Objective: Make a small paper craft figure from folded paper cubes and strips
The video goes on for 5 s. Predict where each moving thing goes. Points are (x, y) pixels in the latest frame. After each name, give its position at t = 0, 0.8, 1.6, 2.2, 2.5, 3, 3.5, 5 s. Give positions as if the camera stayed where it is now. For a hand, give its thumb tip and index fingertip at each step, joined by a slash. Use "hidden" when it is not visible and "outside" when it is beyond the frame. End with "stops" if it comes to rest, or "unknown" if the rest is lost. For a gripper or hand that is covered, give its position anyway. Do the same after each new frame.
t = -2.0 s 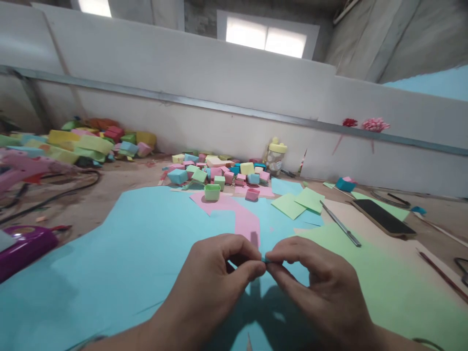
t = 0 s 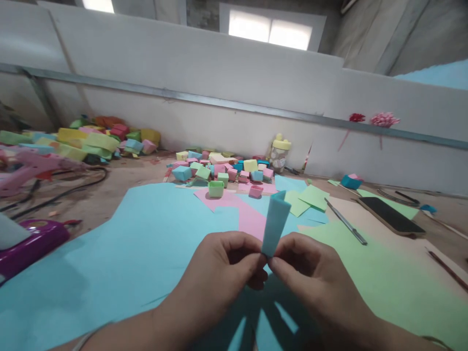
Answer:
light blue folded paper strip: (274, 225) (267, 216) (332, 280) (281, 310) (322, 254) (289, 235) (302, 260) (266, 304)
left hand: (266, 263)/(274, 267) (269, 258)/(270, 264) (271, 263)/(277, 258) (268, 268)/(273, 265) (264, 267)/(272, 265) (269, 267)/(268, 269) (261, 278)/(265, 269) (270, 267)/(267, 271)
right hand: (272, 264)/(272, 268) (275, 261)/(277, 268) (276, 264)/(274, 263) (281, 277)/(266, 275) (272, 265)/(272, 265) (271, 264)/(274, 267) (270, 275)/(279, 272) (272, 268)/(273, 275)

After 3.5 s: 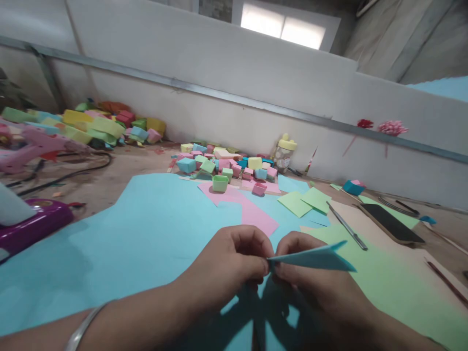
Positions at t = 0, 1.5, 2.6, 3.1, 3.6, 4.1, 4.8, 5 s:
light blue folded paper strip: (310, 258) (271, 299) (296, 228) (292, 225) (288, 222) (293, 231) (284, 223) (284, 227)
left hand: (267, 273)/(272, 264) (276, 263)/(273, 267) (274, 251)/(269, 268) (279, 252)/(274, 269) (276, 256)/(272, 264) (272, 264)/(273, 265) (271, 259)/(270, 264) (269, 258)/(270, 265)
right hand: (277, 271)/(286, 269) (278, 264)/(278, 271) (277, 256)/(275, 262) (274, 253)/(277, 266) (275, 259)/(279, 256) (270, 264)/(283, 266) (273, 260)/(276, 267) (273, 260)/(272, 263)

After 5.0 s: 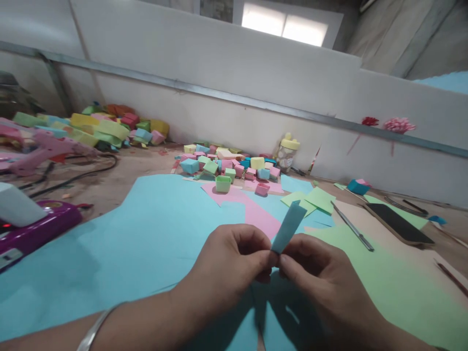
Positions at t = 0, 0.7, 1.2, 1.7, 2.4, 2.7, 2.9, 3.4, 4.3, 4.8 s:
light blue folded paper strip: (288, 228) (306, 286) (280, 304) (275, 315) (287, 315) (281, 294) (312, 277) (316, 268) (300, 247) (299, 248)
left hand: (274, 259)/(275, 266) (275, 264)/(276, 260) (277, 264)/(277, 262) (275, 279)/(280, 255) (286, 256)/(281, 254) (278, 244)/(275, 244) (282, 246)/(272, 251) (285, 247)/(274, 258) (283, 241)/(282, 261) (282, 261)/(289, 251)
right hand: (278, 261)/(276, 264) (280, 264)/(283, 262) (285, 262)/(273, 266) (287, 276)/(283, 260) (287, 263)/(288, 268) (289, 264)/(280, 251) (288, 268)/(278, 256) (289, 262)/(285, 269) (278, 251)/(282, 267) (279, 250)/(285, 267)

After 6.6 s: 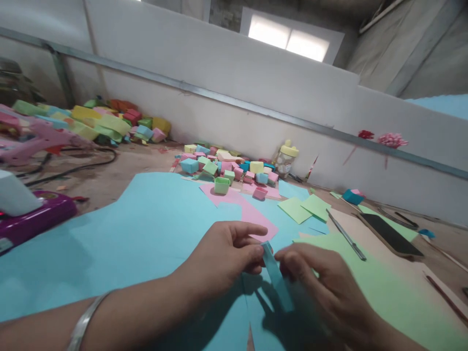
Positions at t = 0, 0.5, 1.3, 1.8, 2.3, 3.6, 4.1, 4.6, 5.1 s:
light blue folded paper strip: (276, 275) (289, 272) (281, 268) (273, 242) (274, 246) (292, 269) (274, 280) (269, 272) (270, 252)
left hand: (270, 253)/(270, 237) (272, 257)/(274, 256) (267, 262)/(276, 256) (271, 259)/(279, 257) (274, 269)/(279, 235) (289, 321)/(282, 287) (287, 316)/(279, 282) (284, 306)/(276, 271) (278, 268)/(280, 247)
right hand: (287, 256)/(282, 269) (288, 264)/(275, 270) (283, 266)/(279, 276) (276, 260)/(284, 275) (276, 266)/(278, 268) (285, 285)/(285, 280) (298, 273)/(282, 278) (291, 288)/(271, 274) (289, 270)/(271, 252)

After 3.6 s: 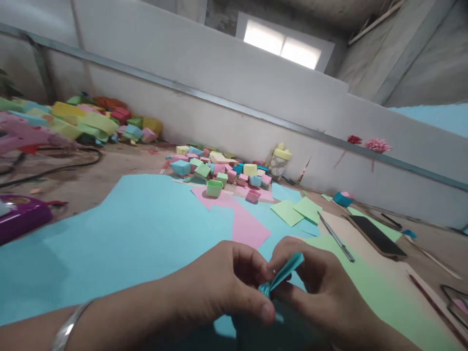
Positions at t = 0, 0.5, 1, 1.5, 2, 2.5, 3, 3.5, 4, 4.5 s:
light blue folded paper strip: (282, 275) (265, 287) (259, 280) (260, 259) (266, 264) (269, 264) (264, 260) (267, 266) (262, 272) (281, 284)
left hand: (278, 331)/(272, 294) (277, 325)/(269, 289) (273, 315)/(266, 278) (268, 275)/(271, 253) (264, 274)/(263, 222) (272, 281)/(273, 243) (267, 273)/(269, 255) (260, 268)/(265, 253) (262, 257)/(263, 248) (262, 258)/(260, 252)
right hand: (275, 292)/(275, 287) (288, 279)/(272, 285) (281, 296)/(261, 282) (280, 276)/(261, 259) (276, 269)/(265, 256) (279, 265)/(267, 261) (276, 266)/(275, 261) (280, 271)/(274, 266) (277, 270)/(260, 271) (276, 267)/(268, 270)

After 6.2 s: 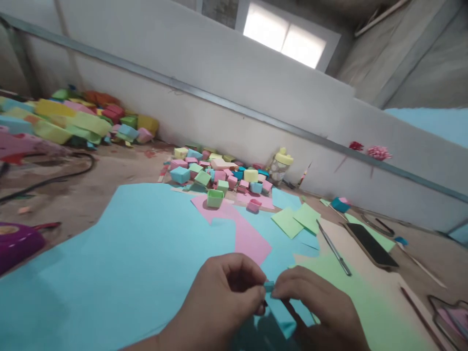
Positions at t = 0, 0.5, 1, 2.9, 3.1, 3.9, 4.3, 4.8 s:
light blue folded paper strip: (275, 301) (263, 271) (266, 271) (267, 272) (270, 280) (261, 312) (264, 288) (257, 322)
left hand: (269, 297)/(267, 291) (254, 287)/(261, 281) (251, 286)/(260, 277) (256, 299)/(258, 288) (253, 298)/(260, 291) (262, 293)/(261, 288) (258, 287)/(269, 273) (264, 299)/(262, 300)
right hand: (287, 302)/(279, 306) (264, 280)/(263, 292) (264, 281)/(260, 293) unknown

